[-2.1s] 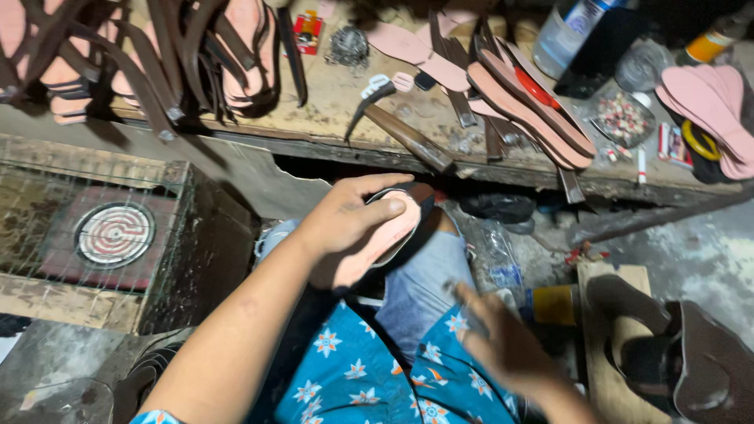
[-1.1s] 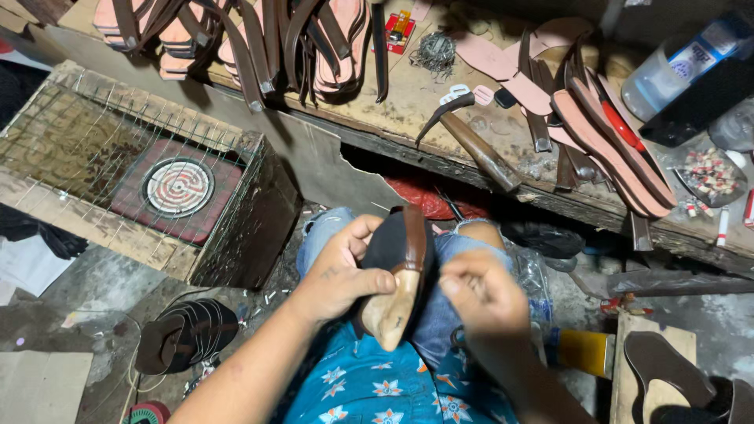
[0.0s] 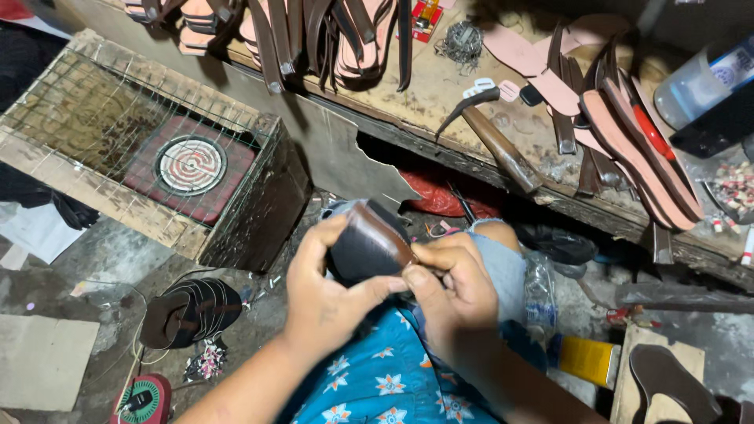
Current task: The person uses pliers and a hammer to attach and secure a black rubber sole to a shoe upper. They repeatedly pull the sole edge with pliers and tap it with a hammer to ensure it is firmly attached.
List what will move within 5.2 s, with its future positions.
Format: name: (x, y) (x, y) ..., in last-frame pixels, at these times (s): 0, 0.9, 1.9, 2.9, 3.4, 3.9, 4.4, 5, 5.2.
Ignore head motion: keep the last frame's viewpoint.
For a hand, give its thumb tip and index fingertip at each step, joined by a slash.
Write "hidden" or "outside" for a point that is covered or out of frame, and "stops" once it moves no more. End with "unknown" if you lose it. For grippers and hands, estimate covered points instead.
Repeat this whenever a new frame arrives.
black shoe on wooden last: (371, 247) (386, 284) (370, 255) (407, 240) (413, 239) (412, 234) (411, 237) stops
metal pincer pliers: (483, 357) (483, 357) (483, 357) (483, 357) (483, 357) (485, 356) (425, 310) (405, 285) (405, 283)
left hand: (399, 282)/(360, 228) (378, 279)/(399, 260) (358, 198)/(371, 202) (395, 252)/(393, 222) (402, 239)/(395, 221) (382, 255)/(381, 223) (375, 259)/(382, 235) (372, 271)/(384, 248) (372, 267)/(382, 243)
right hand: (417, 273)/(417, 250) (390, 342)/(404, 289) (392, 314)/(406, 258) (433, 248)/(429, 229) (451, 224)/(453, 212) (476, 370)/(490, 348) (440, 323)/(422, 293) (404, 300)/(407, 265) (410, 302)/(415, 286)

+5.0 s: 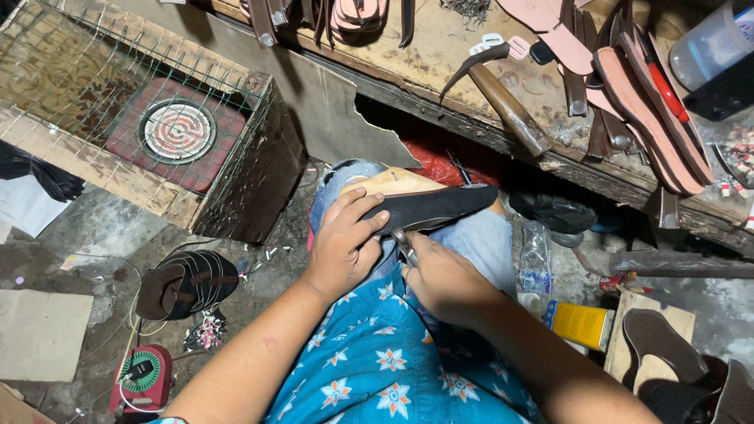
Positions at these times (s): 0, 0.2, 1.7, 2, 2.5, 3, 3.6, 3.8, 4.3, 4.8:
metal pincer pliers: (409, 252) (408, 250) (400, 246) (399, 241) (408, 241) (438, 230) (440, 235) (437, 236) (430, 245) (439, 234)
left hand: (373, 240)/(385, 216) (373, 236)/(383, 211) (369, 238)/(386, 196) (383, 220)/(389, 184) (387, 219)/(389, 185) (395, 228)/(395, 190) (391, 222)/(399, 185) (391, 222)/(400, 185) (396, 233)/(402, 193) (407, 219)/(406, 179)
right hand: (405, 268)/(408, 234) (411, 271)/(415, 254) (403, 271)/(410, 257) (403, 265)/(412, 254) (427, 259)/(423, 243) (443, 253)/(454, 244) (454, 256)/(455, 241) (452, 251)/(451, 220) (450, 268)/(450, 266) (457, 257)/(452, 224)

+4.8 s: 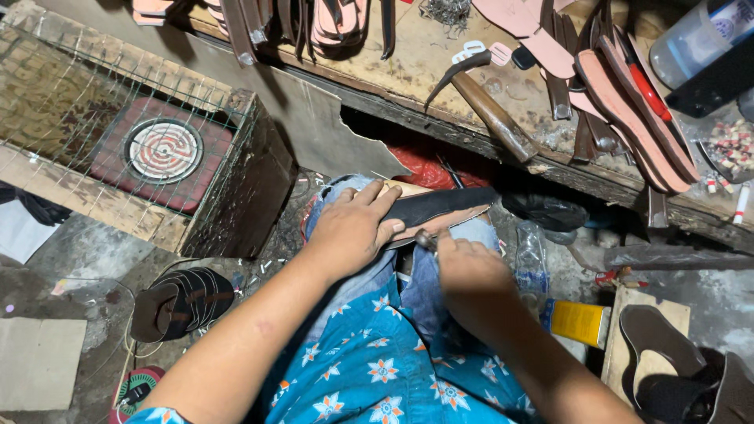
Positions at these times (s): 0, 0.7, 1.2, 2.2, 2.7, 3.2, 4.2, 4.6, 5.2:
black shoe on wooden last: (409, 212) (412, 212) (426, 208) (424, 209) (428, 212) (427, 215) (427, 215) (423, 214) (417, 223)
metal pincer pliers: (430, 245) (449, 235) (445, 235) (450, 238) (440, 260) (453, 246) (458, 328) (474, 330) (474, 330)
wooden-handled cobbler's hammer: (487, 110) (487, 110) (487, 110) (487, 110) (487, 110) (487, 110) (487, 110) (480, 108) (525, 232)
left hand: (399, 229)/(396, 189) (396, 235)/(401, 192) (427, 215)/(424, 183) (419, 228)/(418, 193) (430, 221)/(426, 191) (436, 225)/(429, 194) (447, 234)/(427, 200) (413, 234)/(412, 194) (405, 238)/(405, 201)
right hand: (451, 265)/(445, 232) (452, 249)/(458, 228) (437, 256)/(440, 235) (450, 253)/(454, 237) (450, 256)/(432, 243) (452, 261)/(457, 246) (456, 345)/(456, 297) (481, 163)/(509, 128) (503, 256)/(508, 251)

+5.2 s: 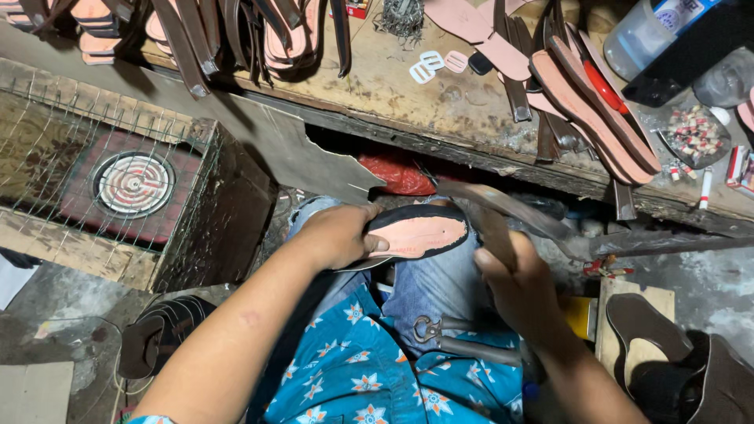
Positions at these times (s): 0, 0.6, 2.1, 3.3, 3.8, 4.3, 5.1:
black shoe on wooden last: (395, 234) (394, 238) (378, 239) (395, 214) (399, 235) (399, 230) (394, 239)
metal pincer pliers: (459, 338) (459, 338) hidden hidden (470, 318) (498, 284) (450, 254)
wooden-handled cobbler's hammer: (497, 236) (446, 241) (435, 232) (484, 132) stops
left hand: (383, 251)/(381, 213) (386, 248)/(381, 215) (360, 252)/(352, 221) (407, 233)/(390, 175) (390, 233)/(388, 213) (418, 241)/(414, 203) (417, 245)/(417, 212)
right hand: (482, 260)/(487, 254) (437, 257)/(442, 239) (425, 247)/(437, 217) (407, 325)/(405, 282) (461, 325)/(465, 326) (491, 285)/(471, 237) (443, 263)/(459, 254)

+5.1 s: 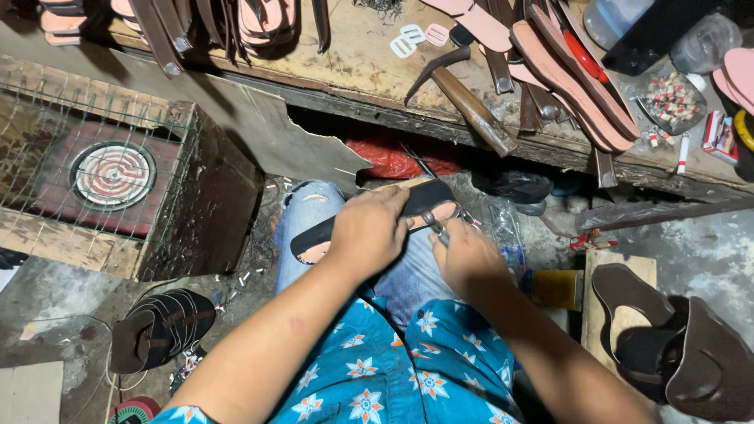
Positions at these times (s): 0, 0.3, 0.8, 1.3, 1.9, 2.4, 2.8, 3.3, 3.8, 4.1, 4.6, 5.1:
black shoe on wooden last: (383, 219) (380, 213) (382, 214) (379, 216) (370, 205) (360, 201) (360, 202) (359, 202) (361, 206) (363, 203) (368, 204) (368, 210)
metal pincer pliers: (438, 231) (434, 225) (429, 232) (435, 223) (431, 254) (375, 251) (379, 249) (369, 243) (372, 252) (363, 242) (375, 241) (364, 240)
left hand: (405, 224)/(405, 191) (404, 217)/(402, 188) (415, 211)/(406, 187) (414, 217)/(401, 193) (350, 239)/(342, 190) (334, 241)/(341, 190) (339, 251)/(347, 202) (341, 240)/(356, 195) (348, 258)/(363, 209) (345, 229)/(356, 194) (345, 237)/(357, 208) (341, 226)/(350, 198)
right hand: (432, 241)/(447, 232) (432, 240)/(445, 232) (442, 252)/(450, 244) (433, 244)/(445, 220) (419, 255)/(410, 241) (374, 266)/(361, 258) (381, 269)/(380, 245) (383, 263)/(375, 226) (384, 279)/(388, 260) (376, 268)/(383, 252) (389, 261)/(390, 224) (381, 263)/(382, 249)

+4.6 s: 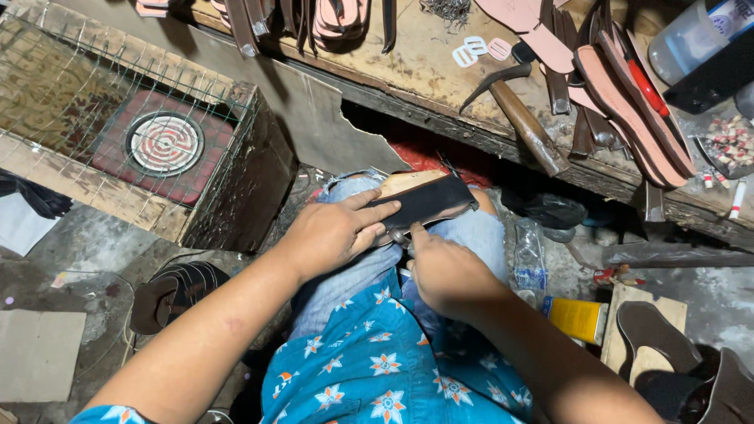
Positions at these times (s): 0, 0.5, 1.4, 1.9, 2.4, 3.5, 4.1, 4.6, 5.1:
metal pincer pliers: (405, 243) (394, 240) (400, 244) (404, 242) (409, 236) (416, 238) (421, 239) (427, 235) (426, 236)
left hand: (380, 234)/(395, 207) (377, 222)/(389, 196) (387, 226)/(396, 198) (394, 222)/(402, 195) (392, 223)/(402, 194) (401, 221)/(400, 190) (402, 224)/(399, 189) (407, 223)/(398, 190) (409, 224)/(396, 192)
right hand: (416, 264)/(422, 228) (408, 265)/(411, 251) (418, 267)/(416, 255) (419, 264)/(419, 254) (422, 256)/(422, 250) (431, 258)/(432, 248) (437, 256)/(440, 249) (436, 259)/(442, 249) (441, 257)/(447, 250)

